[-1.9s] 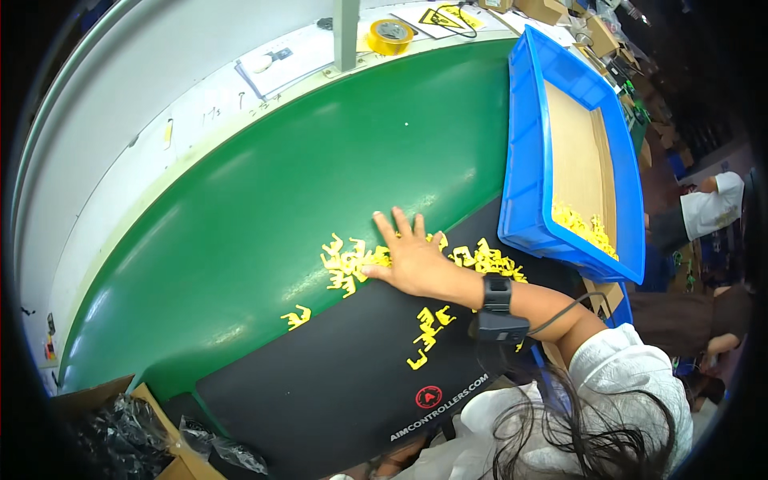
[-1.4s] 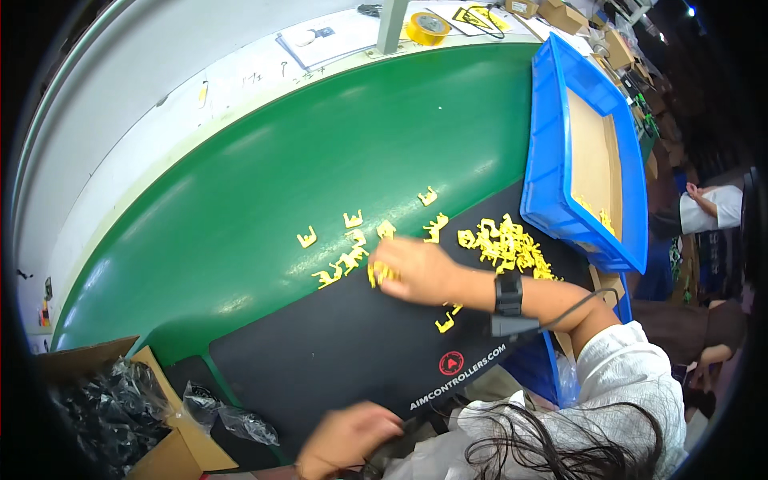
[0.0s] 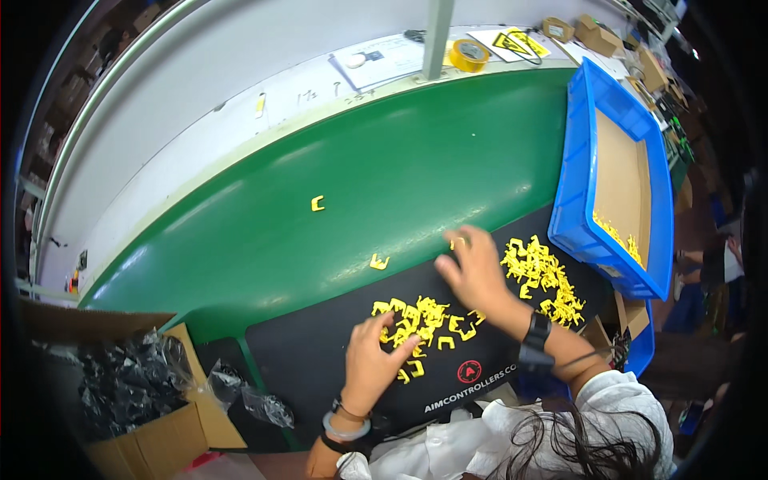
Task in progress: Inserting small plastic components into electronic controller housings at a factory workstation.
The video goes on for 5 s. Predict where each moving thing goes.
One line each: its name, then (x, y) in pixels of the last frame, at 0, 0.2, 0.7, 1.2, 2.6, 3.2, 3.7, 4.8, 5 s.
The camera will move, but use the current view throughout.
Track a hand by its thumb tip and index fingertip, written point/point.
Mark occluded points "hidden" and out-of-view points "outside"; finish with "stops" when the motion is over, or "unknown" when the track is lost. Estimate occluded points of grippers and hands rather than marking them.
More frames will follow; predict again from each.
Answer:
blue plastic crate: (614, 182) (614, 182) (614, 182) (614, 182) (617, 193) (658, 171) (631, 132) (634, 142) (642, 143)
heap of yellow plastic clips: (620, 238) (620, 238) hidden hidden (603, 222) (623, 220) (598, 194) (563, 204) (551, 209)
small cluster of yellow plastic clips: (414, 324) (423, 318) (423, 318) (423, 318) (436, 320) stops
left hand: (408, 336)/(390, 317) (347, 223)/(333, 202) (359, 263)/(350, 258) (412, 366)/(401, 338) (579, 157)/(561, 152) (573, 143)/(569, 129) (551, 138)/(547, 125) (549, 152)/(549, 139) (556, 154)/(556, 143)
right hand: (442, 261)/(450, 233) (445, 231)/(443, 223) (378, 257)/(375, 230) (412, 276)/(409, 257) (654, 238)/(654, 231) (658, 271)/(661, 272) (651, 270)/(666, 275) (591, 211)/(586, 209) (615, 188)/(609, 192)

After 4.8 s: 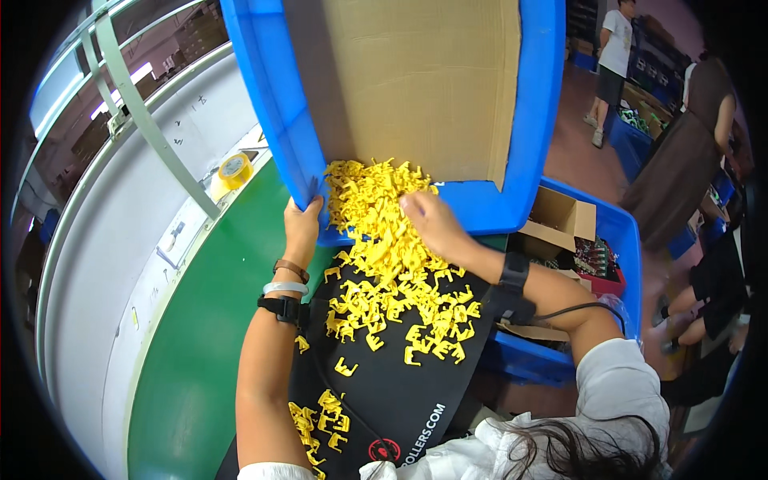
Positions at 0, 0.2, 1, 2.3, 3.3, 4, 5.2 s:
blue plastic crate: (402, 96) (410, 88) (415, 92) (426, 107) (454, 138) (451, 150) (451, 150)
heap of yellow plastic clips: (382, 222) (388, 233) (385, 288) (365, 316) stops
small cluster of yellow plastic clips: (319, 426) (319, 426) (319, 426) (319, 426) (319, 426) (319, 426) (268, 452)
left hand: (319, 195)/(315, 183) (326, 190)/(324, 180) (327, 198)/(329, 203) (333, 202)/(329, 197) (301, 197)/(294, 202) (260, 308)/(233, 290) (325, 457)/(293, 426)
right hand: (402, 202)/(406, 203) (422, 154)/(426, 163) (333, 190)/(337, 186) (383, 264)/(369, 250) (510, 198)/(521, 188) (295, 258)/(310, 249) (275, 344)/(262, 323)

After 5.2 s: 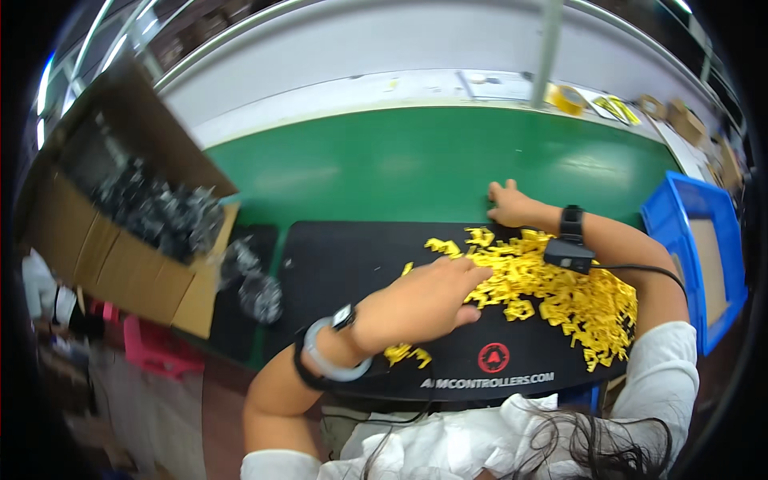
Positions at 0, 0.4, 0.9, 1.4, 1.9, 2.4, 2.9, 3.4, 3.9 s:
large open cardboard box: (130, 210) (130, 210) (130, 210) (130, 210) (130, 210) (130, 210) (113, 212) (136, 234) (136, 234)
small cluster of yellow plastic clips: (450, 264) (439, 275) (439, 275) hidden hidden hidden hidden hidden hidden
black controller housing: (260, 298) (260, 298) (260, 298) (260, 298) (260, 298) (260, 298) (260, 298) (275, 278) (258, 294)
left hand: (472, 315)/(486, 271) (395, 210)/(397, 176) (255, 185)/(258, 170) (278, 57)/(281, 43) (424, 43)/(430, 40) (135, 44)/(143, 34) (147, 266)/(149, 269) (187, 345)/(169, 346) (293, 382)/(254, 376)
right hand: (487, 217)/(493, 196) (480, 204)/(481, 205) (364, 373)/(352, 339) (365, 294)/(367, 274) (401, 242)/(427, 223) (351, 353)/(337, 324) (327, 320)/(309, 283) (258, 297)/(242, 272) (320, 360)/(305, 345)

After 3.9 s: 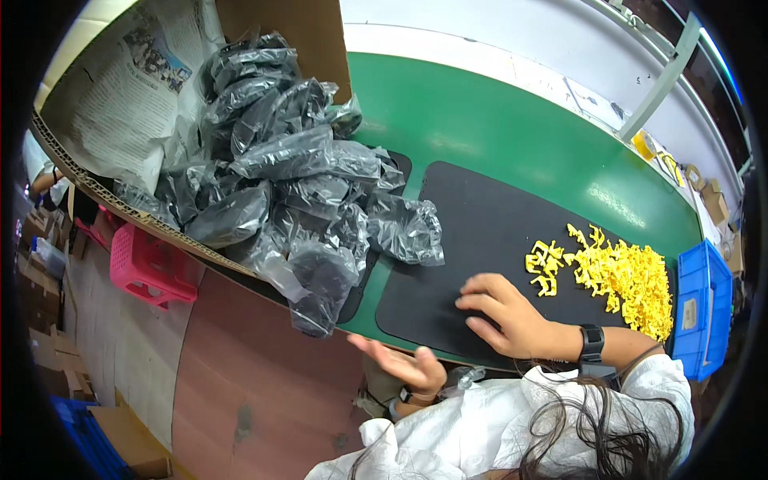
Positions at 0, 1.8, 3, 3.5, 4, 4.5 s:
bunch of clear plastic bags: hidden hidden (545, 313) (547, 245) (573, 338) (553, 314)
black controller housing: (404, 228) (404, 228) (494, 245) (529, 203) stops
black controller housing: hidden (397, 369) hidden (528, 270) stops
black controller housing: hidden hidden (421, 155) (505, 201) hidden hidden
left hand: (422, 344)/(369, 333) (367, 357)/(381, 357) (423, 176)/(413, 152) (457, 251)/(450, 203) (393, 211)/(398, 201) (535, 214)/(534, 212)
right hand: (471, 320)/(463, 301) (436, 425)/(428, 404) (499, 286)/(498, 237) (550, 180)/(540, 190) (571, 278)/(570, 286) (541, 271)/(537, 233)

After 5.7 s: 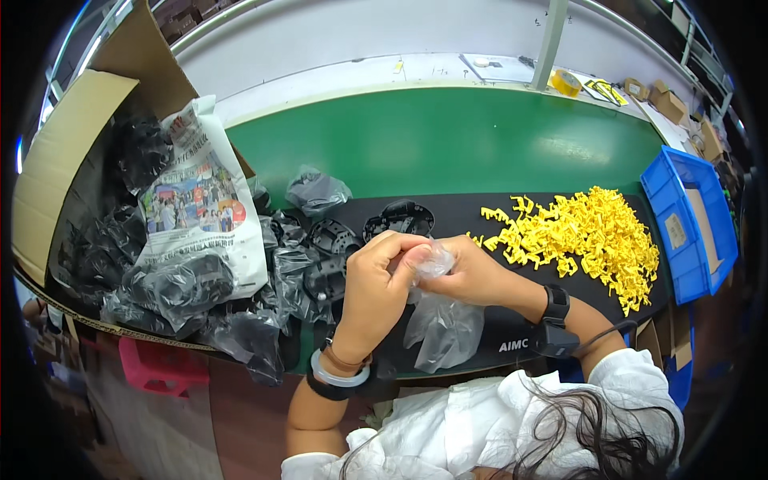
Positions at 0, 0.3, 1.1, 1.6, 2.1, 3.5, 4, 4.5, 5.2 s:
bunch of clear plastic bags: (442, 312) (454, 292) (492, 269) (445, 312) (356, 349) (489, 279) (403, 296) (476, 260) (492, 234)
black controller housing: (326, 280) (364, 299) (364, 299) (364, 299) (364, 299) (364, 299) hidden hidden hidden
black controller housing: (318, 192) (313, 187) (403, 249) stops
left hand: (422, 251)/(422, 247) (325, 198)/(329, 189) (304, 327)/(308, 299) (374, 290)/(367, 277) (280, 351)/(251, 330) (277, 232)/(296, 229) (342, 261)/(337, 255) (421, 326)/(414, 283) (327, 321)/(283, 282)
right hand: (417, 276)/(417, 267) (437, 263)/(438, 268) (475, 257)/(473, 251) (424, 316)/(414, 288) (391, 363)/(345, 317) (480, 242)/(463, 215) (431, 285)/(422, 277) (469, 257)/(464, 231) (476, 211)/(473, 206)

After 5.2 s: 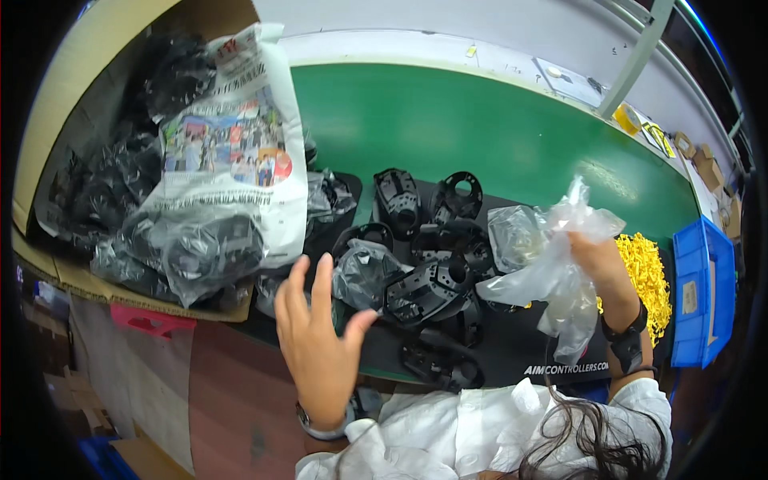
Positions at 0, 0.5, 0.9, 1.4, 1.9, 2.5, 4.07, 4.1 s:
bunch of clear plastic bags: (558, 258) (535, 296) (542, 304) (464, 355) (466, 321) (512, 345) (606, 254) (605, 254)
left hand: (366, 312)/(327, 261) (400, 247)/(395, 244) (348, 302)/(307, 271) (380, 309)/(375, 300) (328, 193)/(334, 177) (334, 223)/(335, 218) (282, 359)/(263, 345) (258, 346)/(231, 334)
right hand: (550, 230)/(545, 224) (537, 288)/(537, 278) (530, 294)/(521, 271) (469, 353)/(441, 323) (474, 319)/(471, 290) (516, 342)/(520, 316) (597, 242)/(584, 220) (599, 244)/(588, 221)

